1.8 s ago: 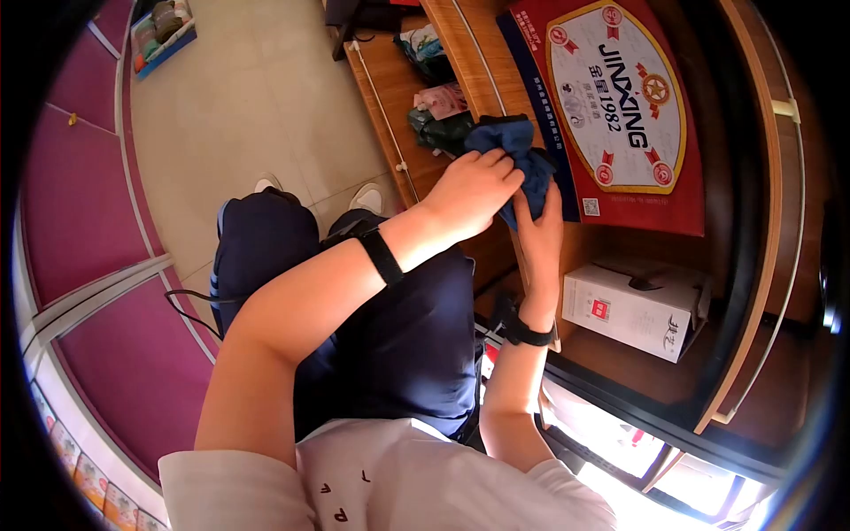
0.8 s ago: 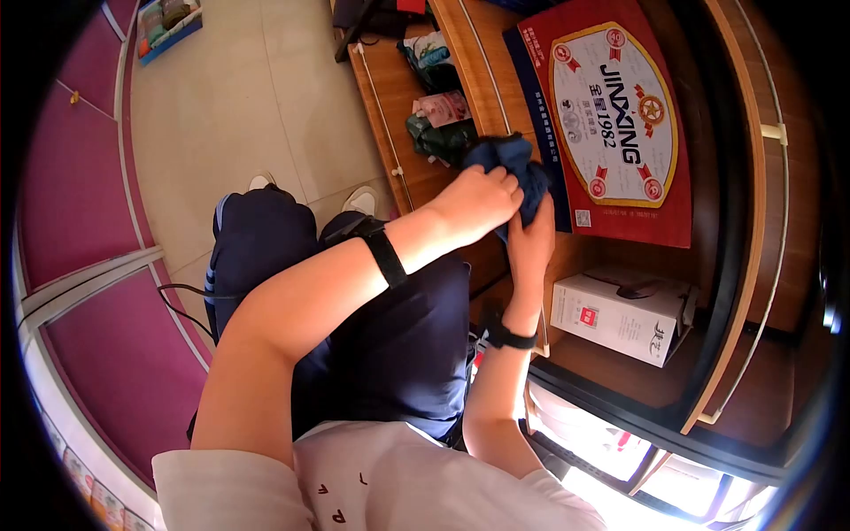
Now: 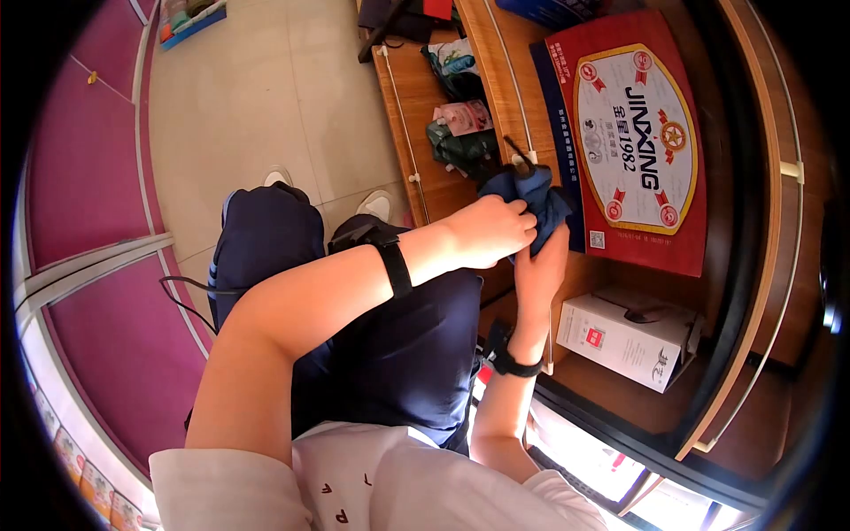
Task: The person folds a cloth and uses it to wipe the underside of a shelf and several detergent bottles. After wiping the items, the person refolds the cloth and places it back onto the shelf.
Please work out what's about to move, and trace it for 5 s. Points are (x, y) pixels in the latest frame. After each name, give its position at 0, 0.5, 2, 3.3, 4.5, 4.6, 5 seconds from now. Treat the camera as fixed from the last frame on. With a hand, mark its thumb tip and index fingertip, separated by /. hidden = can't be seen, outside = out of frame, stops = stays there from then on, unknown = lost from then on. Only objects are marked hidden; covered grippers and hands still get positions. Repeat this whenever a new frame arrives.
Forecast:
blue and gray cleaning cloth: (534, 199) (535, 221) (546, 227) (493, 95) (503, 151) (512, 166) (528, 198)
left hand: (495, 245)/(516, 234) (526, 257)/(530, 249) (521, 260)/(522, 255) (480, 156)/(492, 119) (489, 183)/(495, 159) (493, 193)/(498, 176) (510, 232)/(524, 218)
right hand: (522, 229)/(548, 211) (527, 248)/(553, 230) (533, 256)/(561, 236) (486, 92)/(507, 73) (522, 183)/(542, 158) (523, 195)/(546, 171) (525, 228)/(553, 211)

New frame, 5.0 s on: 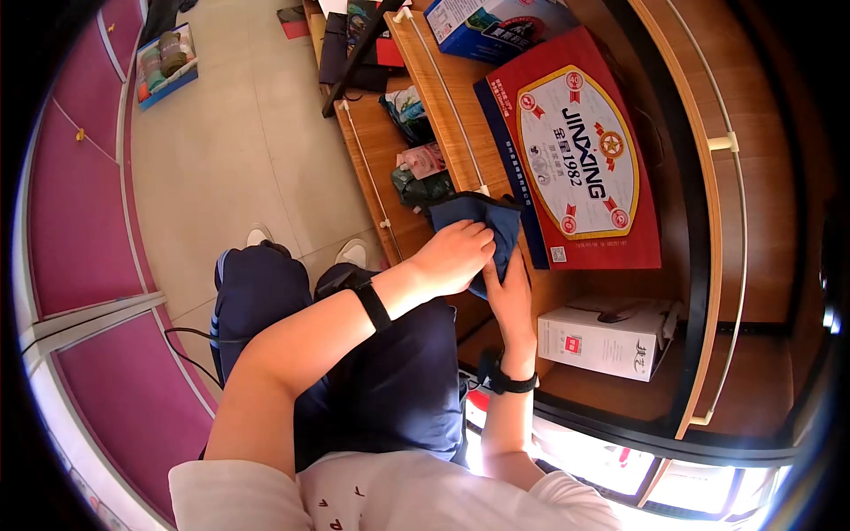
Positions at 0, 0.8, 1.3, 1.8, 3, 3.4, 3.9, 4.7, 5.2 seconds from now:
blue and gray cleaning cloth: (485, 228) (478, 220) (502, 293) (505, 294) (488, 239) (491, 262) (493, 250) (489, 223) (512, 294)
left hand: (473, 261)/(483, 246) (470, 253)/(471, 242) (483, 312)/(492, 301) (480, 300)/(498, 294) (470, 256)/(478, 240) (477, 283)/(480, 278) (473, 261)/(478, 255) (473, 251)/(474, 246) (492, 308)/(491, 306)
right hand: (486, 255)/(511, 236) (482, 187)/(493, 174) (522, 294)/(533, 291) (524, 268)/(542, 266) (504, 223)/(510, 210) (502, 278)/(517, 261) (503, 259)/(517, 241) (498, 213)/(505, 203) (516, 308)/(529, 290)

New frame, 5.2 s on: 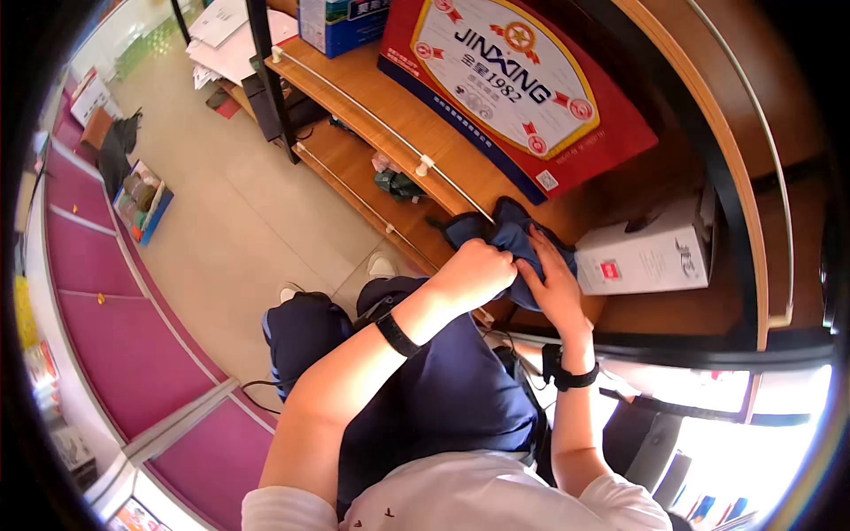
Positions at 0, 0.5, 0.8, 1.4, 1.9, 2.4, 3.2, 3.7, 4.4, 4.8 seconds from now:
blue and gray cleaning cloth: (511, 247) (501, 222) (485, 192) (528, 237) (514, 226) (516, 229) (524, 253) (724, 398) (697, 359) (658, 354)
left hand: (496, 272)/(495, 270) (497, 242)/(505, 229) (471, 201)/(479, 185) (503, 252)/(523, 235) (508, 243)/(520, 222) (503, 242)/(515, 226) (505, 250)/(513, 244) (702, 395)/(725, 395) (674, 369)/(692, 372) (627, 360)/(643, 360)
right hand: (522, 260)/(531, 234) (511, 234)/(517, 212) (483, 196)/(486, 181) (527, 257)/(541, 241) (524, 206)/(558, 203) (529, 225)/(554, 210) (536, 264)/(549, 254) (712, 414)/(729, 406) (677, 384)/(699, 378) (646, 378)/(671, 368)

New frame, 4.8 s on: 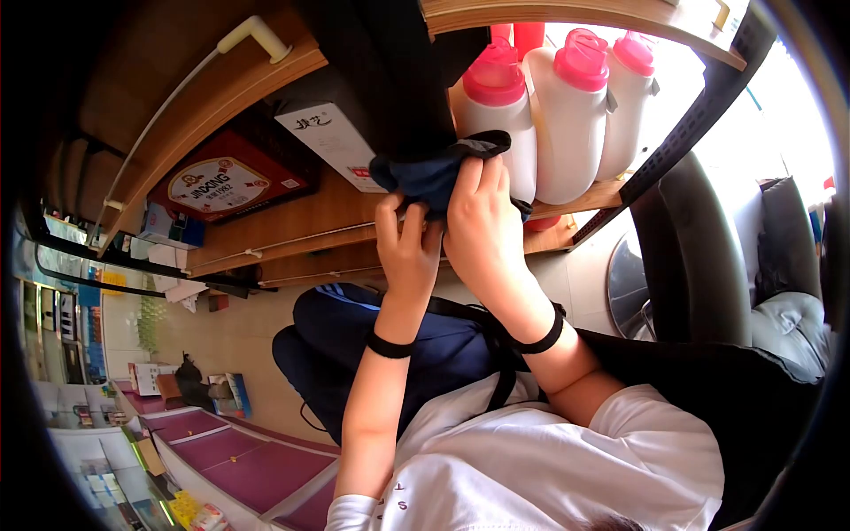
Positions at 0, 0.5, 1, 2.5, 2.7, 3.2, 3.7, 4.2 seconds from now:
blue and gray cleaning cloth: (438, 175) (428, 140) (443, 184) (450, 177) (418, 139) (440, 189) (437, 155) (462, 167)
left hand: (425, 215)/(423, 201) (407, 177)/(402, 145) (431, 214)/(428, 200) (454, 213)/(431, 172) (412, 178)/(397, 114) (458, 230)/(451, 190) (436, 198)/(418, 139) (473, 198)/(475, 161)
right hand: (464, 205)/(472, 164) (467, 187)/(484, 126) (474, 215)/(482, 176) (489, 204)/(487, 171) (469, 205)/(474, 158) (495, 220)/(494, 196) (489, 199)/(493, 160) (490, 208)/(494, 195)

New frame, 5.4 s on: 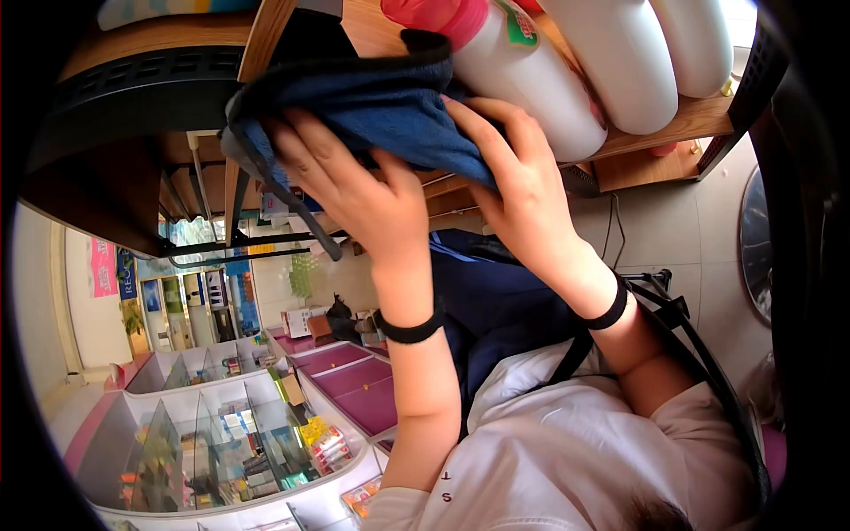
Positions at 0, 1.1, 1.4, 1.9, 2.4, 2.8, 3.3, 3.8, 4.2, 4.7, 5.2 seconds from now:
blue and gray cleaning cloth: (372, 117) (414, 137) (462, 147) (498, 178) (430, 141) (503, 116) (506, 126) (492, 114) (472, 114) (479, 110) (241, 24)
left hand: (372, 138)/(292, 102) (473, 139)/(368, 116) (530, 182)/(488, 150) (555, 201)/(523, 175) (491, 169)/(436, 133) (520, 141)/(459, 98) (528, 167)/(494, 113) (498, 148)/(445, 88) (477, 148)/(416, 95) (482, 152)/(421, 85) (337, 56)/(280, 41)
right hand: (481, 163)/(460, 96) (492, 172)/(466, 106) (512, 165)/(484, 120) (527, 193)/(529, 183) (514, 194)/(464, 115) (528, 151)/(532, 73) (562, 159)/(575, 95) (525, 137)/(554, 77) (518, 148)/(558, 101) (544, 158)/(547, 70) (328, 8)/outside

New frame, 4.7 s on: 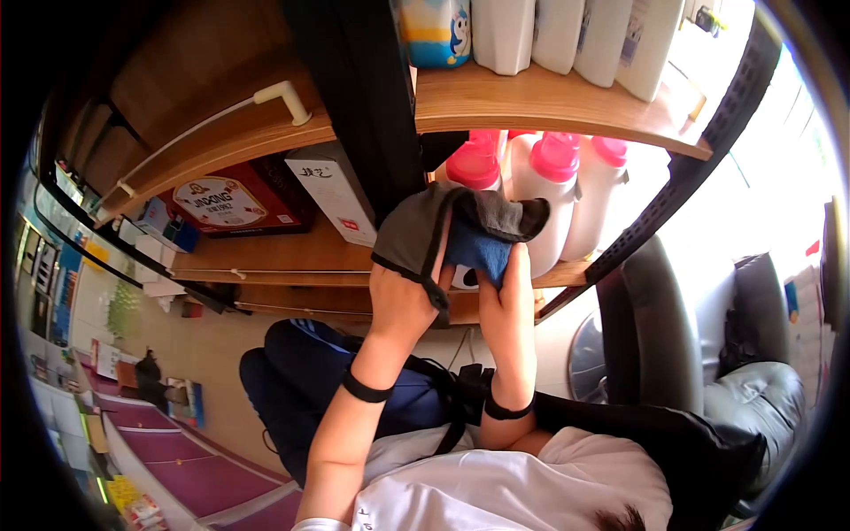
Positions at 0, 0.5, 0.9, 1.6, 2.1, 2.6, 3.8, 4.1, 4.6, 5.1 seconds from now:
blue and gray cleaning cloth: (458, 232) (457, 96) (623, 117) (517, 106) (528, 104) (578, 114) (586, 139) (543, 187) (491, 184) (480, 171)
left hand: (444, 260)/(450, 201) (465, 163)/(450, 125) (600, 178)/(606, 123) (515, 155)/(507, 120) (509, 150)/(506, 119) (578, 165)/(572, 154) (583, 180)/(598, 126) (535, 230)/(548, 179) (503, 213)/(487, 161) (501, 207)/(478, 181)
right hand: (478, 277)/(507, 224) (517, 156)/(527, 86) (667, 184)/(686, 125) (562, 160)/(569, 95) (561, 152)/(574, 95) (608, 165)/(627, 117) (614, 193)/(649, 146) (576, 223)/(593, 175) (511, 214)/(518, 169) (497, 199)/(515, 141)

